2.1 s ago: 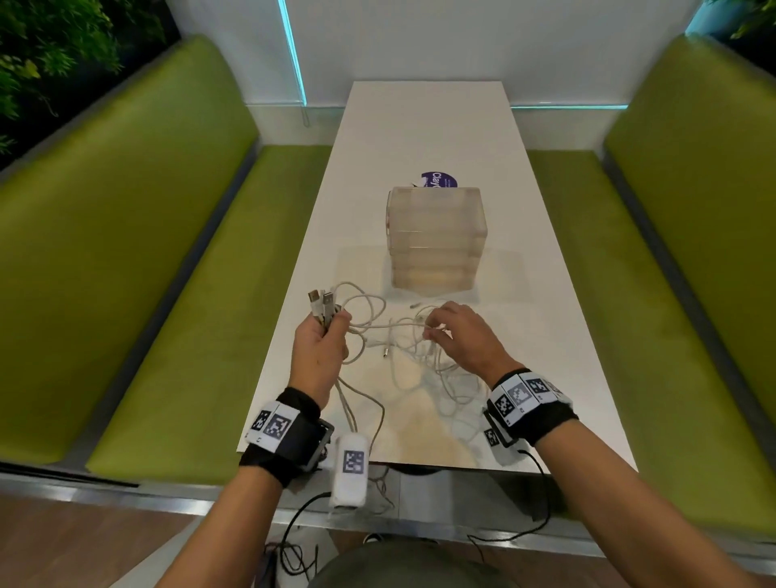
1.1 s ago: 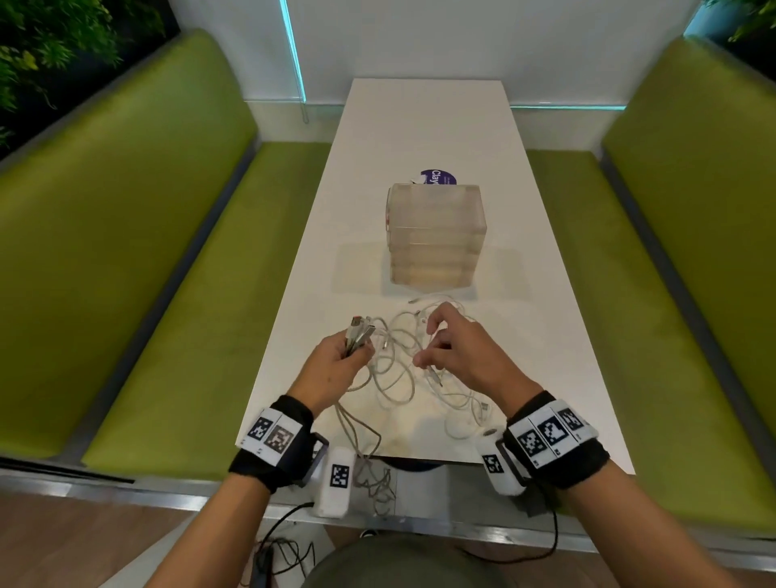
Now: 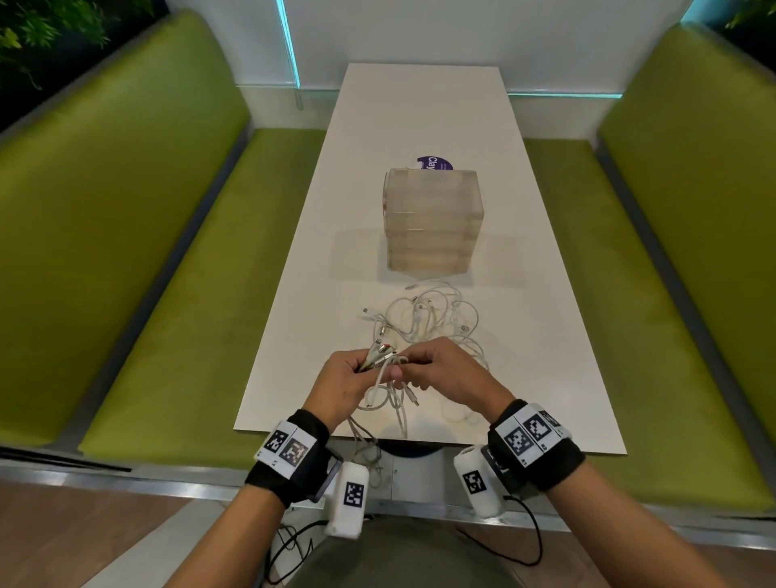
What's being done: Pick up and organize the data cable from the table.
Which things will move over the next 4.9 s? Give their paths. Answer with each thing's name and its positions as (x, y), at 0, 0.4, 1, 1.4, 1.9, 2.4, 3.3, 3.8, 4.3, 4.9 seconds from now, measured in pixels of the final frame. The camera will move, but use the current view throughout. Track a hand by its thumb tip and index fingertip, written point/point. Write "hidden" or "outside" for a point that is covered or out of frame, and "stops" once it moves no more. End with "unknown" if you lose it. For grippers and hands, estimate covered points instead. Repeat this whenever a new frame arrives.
bundle of white and grey data cables: (378, 366) (382, 374) (313, 356) (324, 353) (333, 354) (342, 354) (356, 351) (364, 342) (349, 340) (367, 323)
tangle of white data cables: (430, 321) (430, 321) (430, 321) (430, 321) (430, 321) (425, 331) (421, 339) (420, 337) (421, 335) (414, 364)
left hand: (402, 369)/(402, 361) (399, 371)/(401, 361) (323, 308)/(330, 319) (334, 305)/(341, 320) (343, 311)/(345, 327) (355, 314)/(358, 331) (380, 334)/(378, 341) (385, 319)/(385, 309) (340, 297)/(351, 305) (391, 308)/(389, 318)
right hand: (392, 367)/(387, 372) (388, 373)/(386, 385) (416, 480)/(387, 435) (410, 433)/(405, 421) (481, 381)/(486, 384) (474, 385)/(471, 387) (441, 350)/(451, 313) (393, 324)/(387, 332) (375, 362)/(389, 371) (384, 318)/(386, 337)

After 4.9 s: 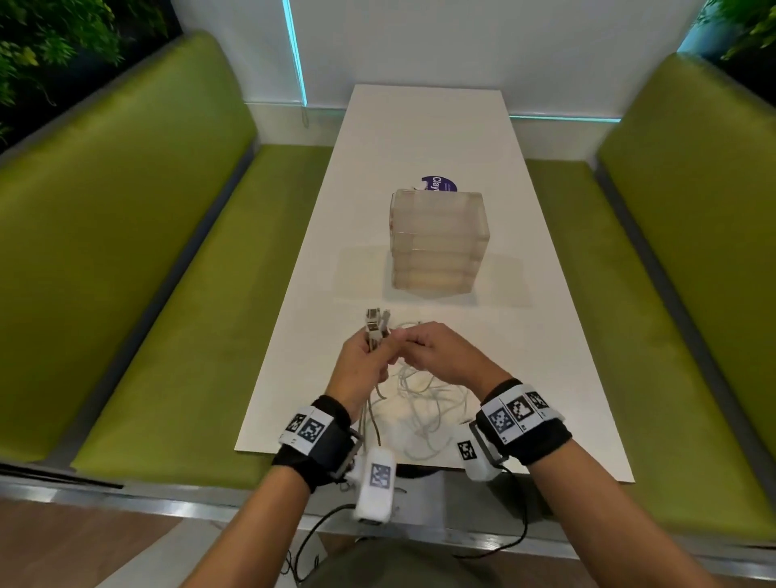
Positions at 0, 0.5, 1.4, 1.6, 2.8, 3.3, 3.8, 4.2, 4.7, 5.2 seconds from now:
bundle of white and grey data cables: (373, 344) (321, 344) (374, 380) (380, 386) (360, 384) (359, 383) (329, 382) (324, 379) (335, 370) (359, 360)
tangle of white data cables: (424, 390) (420, 366) (443, 375) (450, 379) (444, 367) (444, 367) (429, 357) (409, 362) (420, 367) (441, 375)
left hand: (398, 330)/(396, 340) (323, 297)/(332, 314) (409, 372)/(399, 392) (412, 367)/(403, 387) (370, 347)/(379, 337) (372, 342)/(382, 338) (317, 321)/(333, 345) (332, 334)/(343, 345) (343, 326)/(345, 339) (374, 330)/(378, 324)
right hand: (391, 339)/(392, 359) (433, 345)/(430, 356) (412, 368)/(401, 336) (405, 383)/(391, 362) (408, 486)/(411, 469) (401, 430)/(402, 400) (400, 341)/(386, 338) (399, 326)/(394, 319) (407, 307)/(414, 309) (365, 371)/(372, 367)

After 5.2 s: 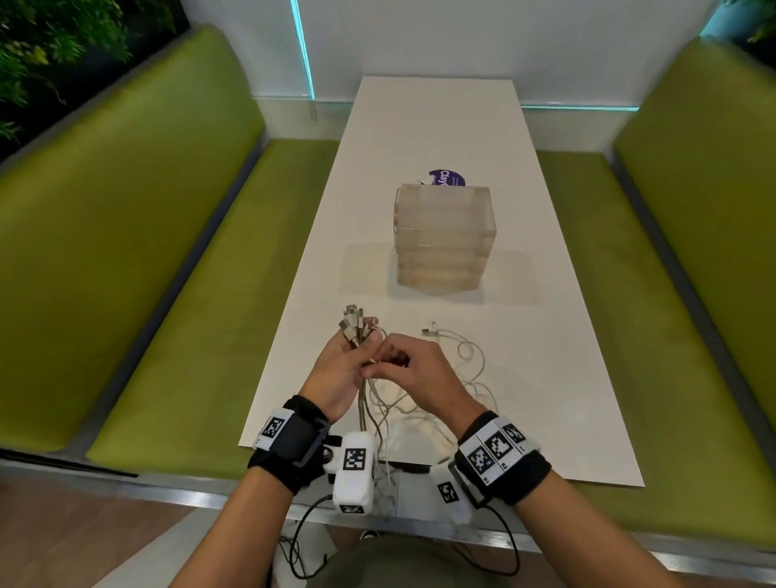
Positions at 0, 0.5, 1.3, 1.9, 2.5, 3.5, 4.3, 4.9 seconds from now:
bundle of white and grey data cables: (360, 359) (342, 361) (313, 360) (343, 355) (298, 355) (316, 366) (324, 378) (318, 379)
left hand: (376, 329)/(380, 323) (331, 321)/(347, 322) (288, 309)/(307, 310) (349, 309)/(341, 322) (288, 303)/(282, 322) (304, 299)/(322, 316) (326, 315)/(340, 330) (327, 328)/(326, 348)
right hand: (365, 370)/(373, 366) (380, 377)/(389, 393) (443, 311)/(452, 331) (394, 359)/(413, 365) (480, 303)/(480, 317) (398, 452)/(398, 451) (372, 450)/(343, 437) (408, 380)/(406, 378)

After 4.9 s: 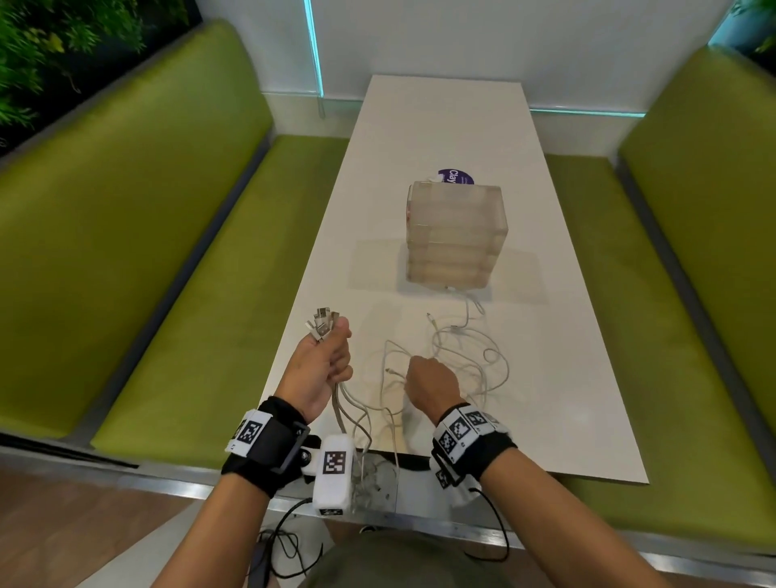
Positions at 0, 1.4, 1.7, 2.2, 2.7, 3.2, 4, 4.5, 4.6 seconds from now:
bundle of white and grey data cables: (333, 369) (373, 357) (365, 354) (347, 356) (355, 356) (351, 356) (364, 369) stops
tangle of white data cables: (451, 358) (455, 379) (450, 382) (455, 375) (464, 357) stops
left hand: (343, 319)/(342, 338) (403, 330)/(397, 340) (391, 323)/(383, 333) (366, 318)/(360, 330) (370, 322)/(369, 333) (364, 323)/(362, 333) (382, 331)/(375, 332) (376, 334)/(373, 339) (370, 328)/(376, 338)
right hand: (417, 375)/(415, 373) (416, 336)/(410, 348) (421, 312)/(407, 328) (449, 374)/(437, 365) (411, 406)/(410, 387) (418, 381)/(415, 380) (399, 407)/(377, 401) (421, 401)/(376, 404) (421, 400)/(376, 403)

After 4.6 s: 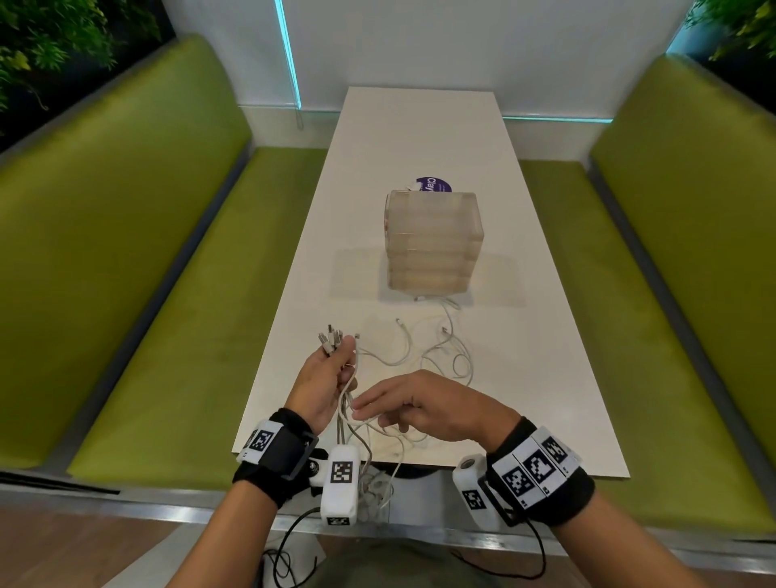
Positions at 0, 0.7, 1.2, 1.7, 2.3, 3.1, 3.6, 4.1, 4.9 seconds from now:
bundle of white and grey data cables: (343, 381) (343, 381) (314, 367) (374, 358) (275, 345) (345, 356) (332, 356) (295, 358) (339, 385)
tangle of white data cables: (436, 361) (437, 362) (428, 370) (440, 378) (417, 367) (413, 380) (409, 375) (413, 378) (421, 395)
left hand: (350, 338)/(357, 348) (347, 334)/(349, 349) (294, 306)/(311, 315) (404, 336)/(405, 322) (250, 286)/(260, 299) (377, 336)/(381, 326) (351, 322)/(345, 342) (298, 306)/(290, 325) (360, 362)/(355, 373)
right hand: (403, 407)/(358, 413) (397, 420)/(374, 417) (426, 388)/(432, 403) (403, 339)/(401, 358) (420, 341)/(422, 353) (381, 326)/(393, 347) (383, 324)/(387, 327) (420, 330)/(413, 334) (433, 430)/(411, 394)

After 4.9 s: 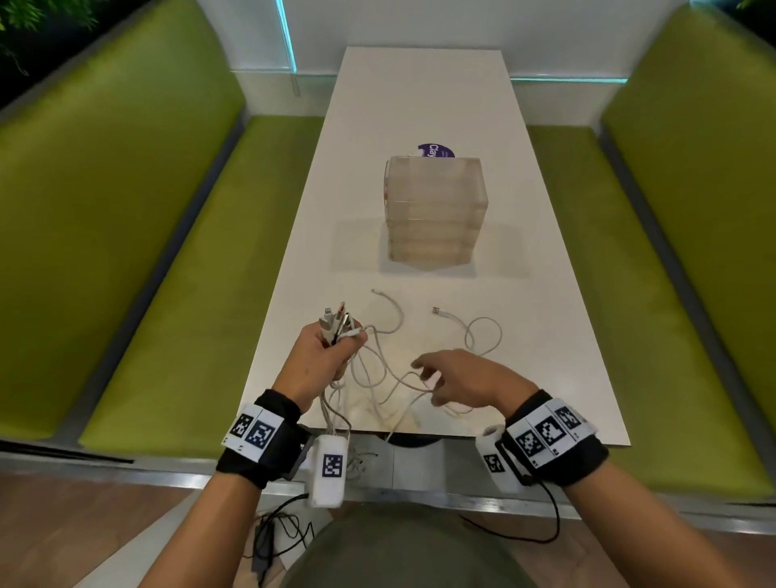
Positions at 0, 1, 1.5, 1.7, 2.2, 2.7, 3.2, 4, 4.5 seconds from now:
bundle of white and grey data cables: (338, 356) (362, 375) (312, 364) (314, 364) (316, 363) (312, 363) (344, 350) (295, 340) (362, 352)
tangle of white data cables: (422, 366) (427, 372) (423, 382) (424, 382) (423, 380) (417, 371) (397, 364) (380, 356) (395, 400)
left hand: (359, 333)/(354, 345) (391, 370)/(398, 364) (343, 322)/(346, 318) (339, 323)/(349, 318) (348, 321)/(351, 318) (338, 316)/(342, 313) (369, 314)/(366, 308) (262, 286)/(276, 297) (390, 319)/(396, 318)
right hand: (434, 401)/(411, 365) (384, 375)/(383, 371) (452, 445)/(420, 438) (444, 407)/(421, 405) (428, 432)/(418, 433) (460, 325)/(460, 315) (378, 327)/(380, 322) (418, 380)/(424, 398) (393, 324)/(391, 352)

